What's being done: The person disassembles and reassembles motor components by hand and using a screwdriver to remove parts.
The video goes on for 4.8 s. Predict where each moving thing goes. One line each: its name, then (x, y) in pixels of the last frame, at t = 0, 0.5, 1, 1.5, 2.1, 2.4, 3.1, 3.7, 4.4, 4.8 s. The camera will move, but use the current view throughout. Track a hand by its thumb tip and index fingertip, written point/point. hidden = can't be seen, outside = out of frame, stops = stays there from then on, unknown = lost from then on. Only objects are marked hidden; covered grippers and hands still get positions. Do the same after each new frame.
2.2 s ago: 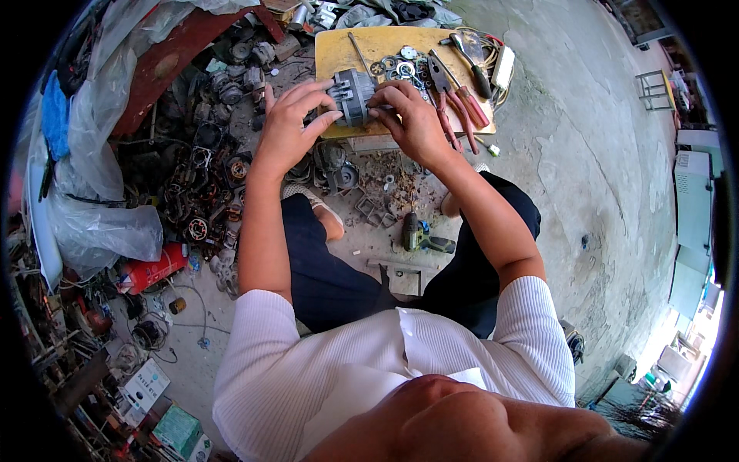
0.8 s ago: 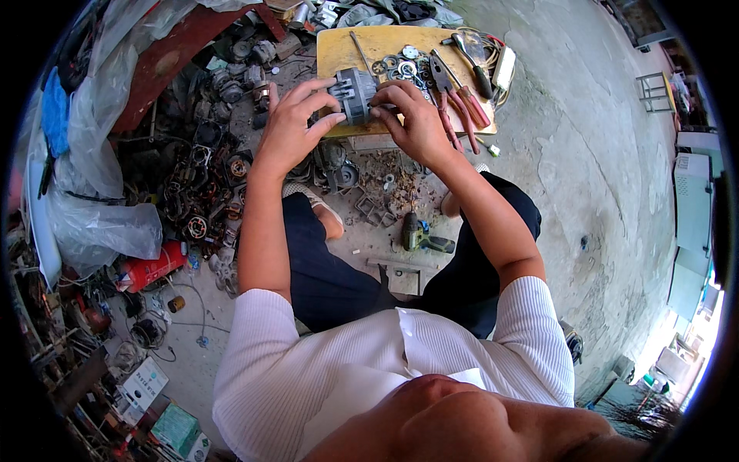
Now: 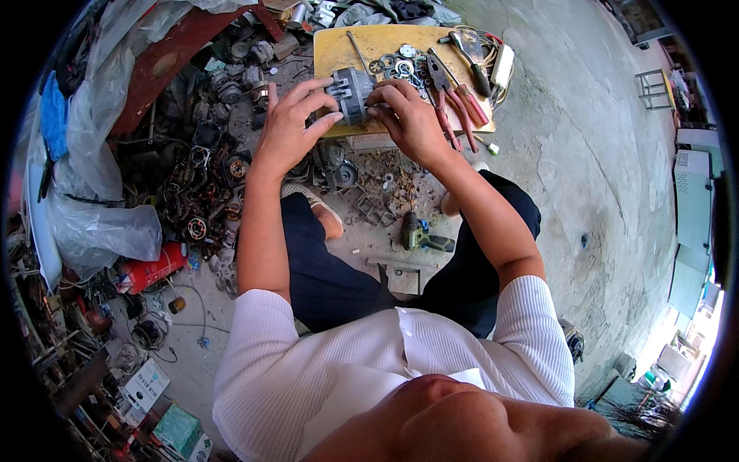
long thin metal bolt: hidden hidden hidden hidden (372, 106) (379, 103) (362, 91) (367, 94) (388, 93) (388, 99)
left hand: (335, 118)/(327, 109) (333, 120)/(327, 108) (336, 120)/(329, 106) (336, 119)/(329, 108) (330, 115)/(324, 108) (328, 113)/(324, 106) (343, 90)/(344, 77) (350, 99)/(348, 87) (370, 97)/(370, 87) (369, 101)/(369, 92)
right hand: (376, 112)/(375, 101) (376, 110)/(378, 100) (375, 111)/(378, 99) (377, 110)/(378, 100) (383, 109)/(386, 100) (392, 104)/(395, 96) (382, 108)/(380, 97) (391, 106)/(387, 94) (405, 100)/(400, 91) (401, 104)/(397, 104)

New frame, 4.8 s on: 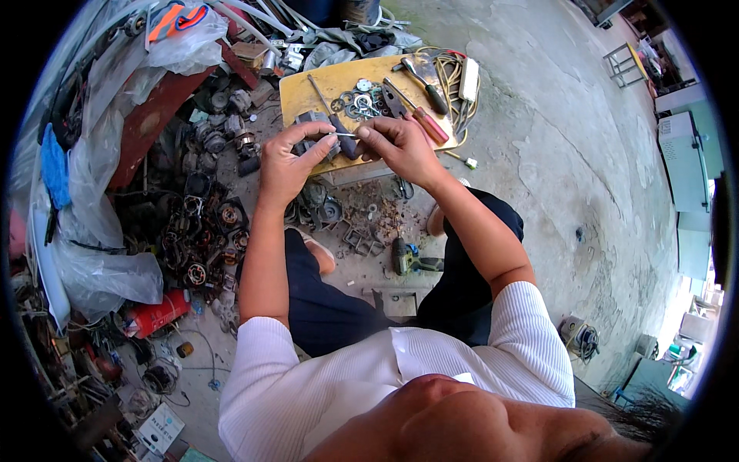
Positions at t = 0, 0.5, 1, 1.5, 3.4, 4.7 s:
grey finned electric motor: (316, 136) (316, 136) (316, 136) (315, 137) (307, 132) (347, 130)
black-handled screwdriver: (333, 115) (333, 115) (333, 115) (333, 115) (410, 93) (412, 97)
left hand: (329, 139)/(328, 131) (328, 139)/(326, 129) (320, 131)/(314, 115) (303, 145)/(278, 109) (318, 156)/(288, 118) (353, 159)/(338, 117)
right hand: (357, 138)/(356, 138) (357, 135)/(359, 143) (371, 119)/(373, 121) (358, 131)/(364, 106) (434, 113)/(437, 105) (353, 155)/(354, 105)

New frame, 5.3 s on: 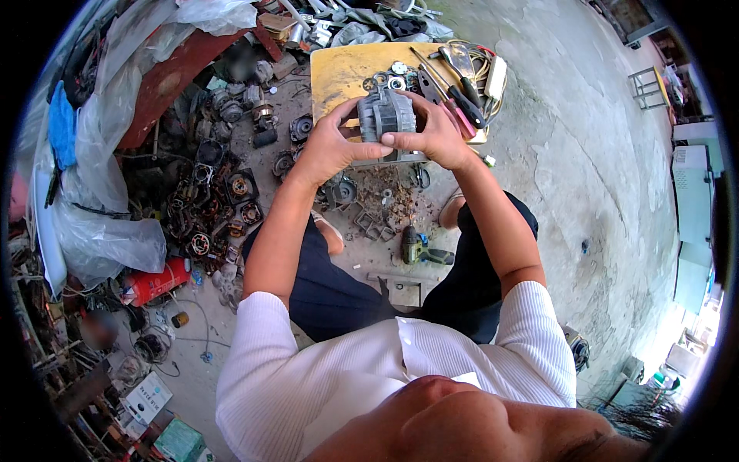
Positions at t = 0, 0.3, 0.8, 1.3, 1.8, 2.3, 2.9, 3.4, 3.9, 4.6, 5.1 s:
grey finned electric motor: (387, 119) (386, 116) (391, 113) (395, 109) (391, 108) (392, 108) (391, 110) (392, 111) (404, 101) (352, 91) (355, 110)
left hand: (387, 149)/(374, 101) (387, 139)/(378, 100) (390, 131)/(383, 100) (394, 127)/(386, 96) (390, 116)/(382, 97) (393, 128)/(382, 93) (389, 124)/(383, 95) (387, 145)/(362, 72) (346, 90)/(350, 64) (340, 83)/(345, 78) (338, 104)/(351, 108)
right hand: (386, 141)/(389, 96) (385, 127)/(385, 97) (393, 119)/(392, 104) (398, 115)/(394, 99) (390, 133)/(388, 95) (389, 146)/(391, 89) (390, 141)/(388, 96) (407, 98)/(385, 107) (436, 77)/(383, 95) (382, 116)/(371, 101) (360, 133)/(378, 88)

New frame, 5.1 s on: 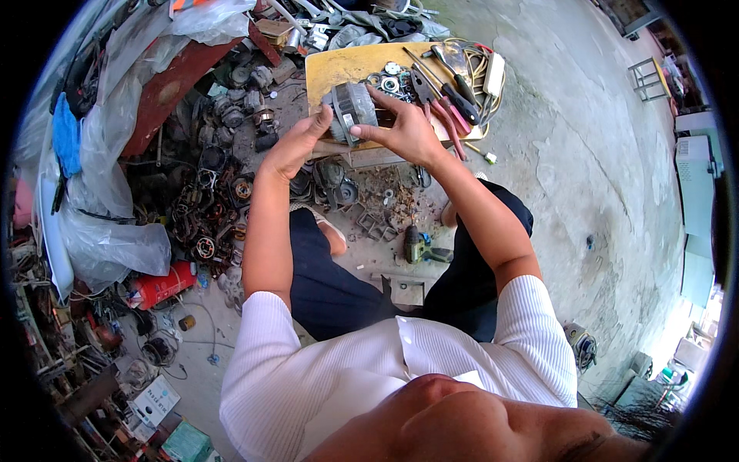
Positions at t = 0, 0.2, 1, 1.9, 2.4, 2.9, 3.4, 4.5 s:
grey finned electric motor: (350, 112) (348, 119) (346, 127) stops
red-handled screwdriver: (442, 98) (442, 98) (442, 98) (442, 98) (442, 98) (442, 98) (442, 98) (415, 99)
left hand: (331, 107)/(346, 110) (342, 118)/(349, 126) (338, 114)/(326, 142) (351, 148)/(329, 103) stops
right hand: (354, 134)/(372, 89) (352, 130)/(367, 107) (367, 111)/(387, 122) (463, 73)/(474, 82) (462, 80)/(476, 79) (461, 126)/(473, 122) (472, 100)/(477, 103) (460, 88)/(447, 97)

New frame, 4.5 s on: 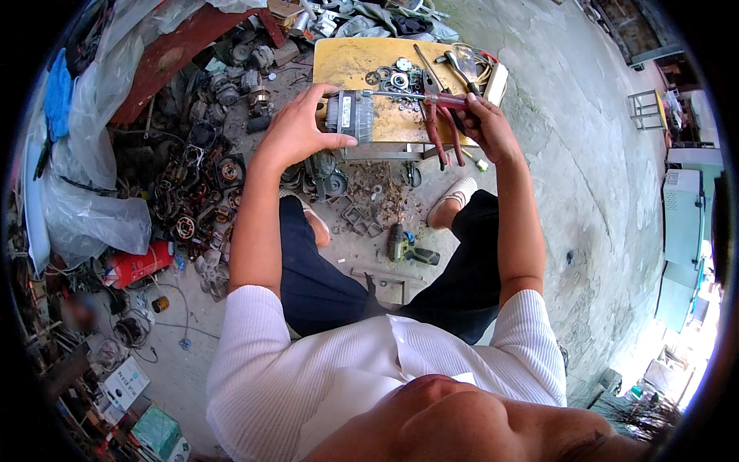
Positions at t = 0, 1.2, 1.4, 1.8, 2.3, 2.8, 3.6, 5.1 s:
left hand: (351, 143)/(332, 90) (337, 98)/(332, 94) (343, 104)/(337, 93) (352, 116)/(342, 93) (340, 103)/(341, 95) (336, 98)/(339, 95) stops

